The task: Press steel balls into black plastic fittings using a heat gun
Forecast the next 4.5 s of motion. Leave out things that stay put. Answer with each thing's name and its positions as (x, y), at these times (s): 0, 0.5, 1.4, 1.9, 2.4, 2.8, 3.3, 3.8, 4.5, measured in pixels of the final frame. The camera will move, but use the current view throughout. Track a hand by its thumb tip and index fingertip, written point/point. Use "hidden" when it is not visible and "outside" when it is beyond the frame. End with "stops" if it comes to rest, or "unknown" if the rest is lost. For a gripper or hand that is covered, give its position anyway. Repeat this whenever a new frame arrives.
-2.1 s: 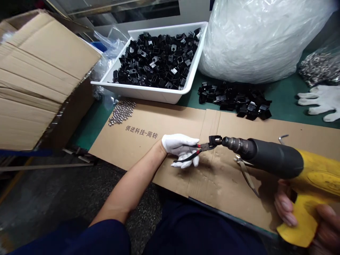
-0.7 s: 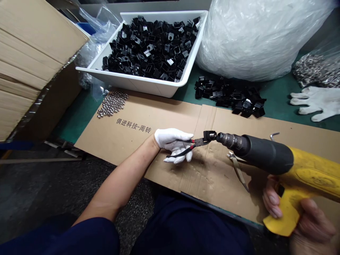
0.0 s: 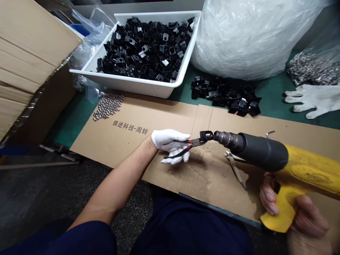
yellow heat gun: (291, 169) hidden outside stops
red-handled pliers: (186, 145) (185, 141) (201, 141) (196, 152) (200, 158) (199, 159) (197, 156) (203, 162) (203, 160)
black plastic fitting: (206, 135) (201, 128) (209, 126) (198, 133) (201, 138) (202, 142) (202, 145) (204, 142) (200, 139)
metal hex key: (268, 135) (268, 135) (268, 135) (281, 138) (252, 144) (250, 148) (254, 154) (245, 152) (230, 148)
small steel ball insert: (209, 135) (203, 127) (216, 128) (202, 134) (206, 139) (207, 144) (209, 148) (209, 144) (206, 141)
left hand: (191, 137)/(185, 162) (188, 135)/(187, 156) (200, 139)/(198, 154) (195, 145)/(202, 157) (198, 150)/(205, 162) (199, 152)/(203, 162) (200, 154)/(198, 162) (202, 154)/(208, 167) (201, 152)/(207, 173)
right hand: (302, 197)/(269, 179) outside (328, 179)/(339, 168) (275, 142)/(274, 146) (244, 153)/(234, 149) (244, 156)/(234, 153) (246, 161)/(236, 159) (239, 160)/(230, 158) (227, 154)/(222, 152)

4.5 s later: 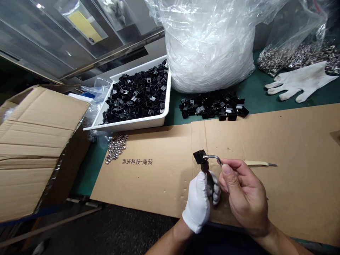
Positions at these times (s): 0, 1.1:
left hand: (203, 170)/(217, 190) (205, 177)/(215, 186)

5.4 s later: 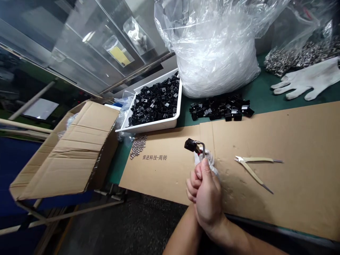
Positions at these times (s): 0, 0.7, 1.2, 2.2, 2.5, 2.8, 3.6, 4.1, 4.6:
red-handled pliers: hidden (188, 161) (152, 173) (153, 174) (150, 175) (149, 150) (192, 133) (201, 126) (202, 124)
black plastic fitting: hidden (175, 149) (144, 166) (147, 167) (143, 167) (143, 138) hidden hidden hidden
metal hex key: hidden (203, 153) (160, 150) (147, 146) (147, 143) (181, 152) (240, 154) (278, 154) (275, 154)
small steel ball insert: hidden (195, 142) (153, 148) hidden hidden hidden hidden hidden hidden

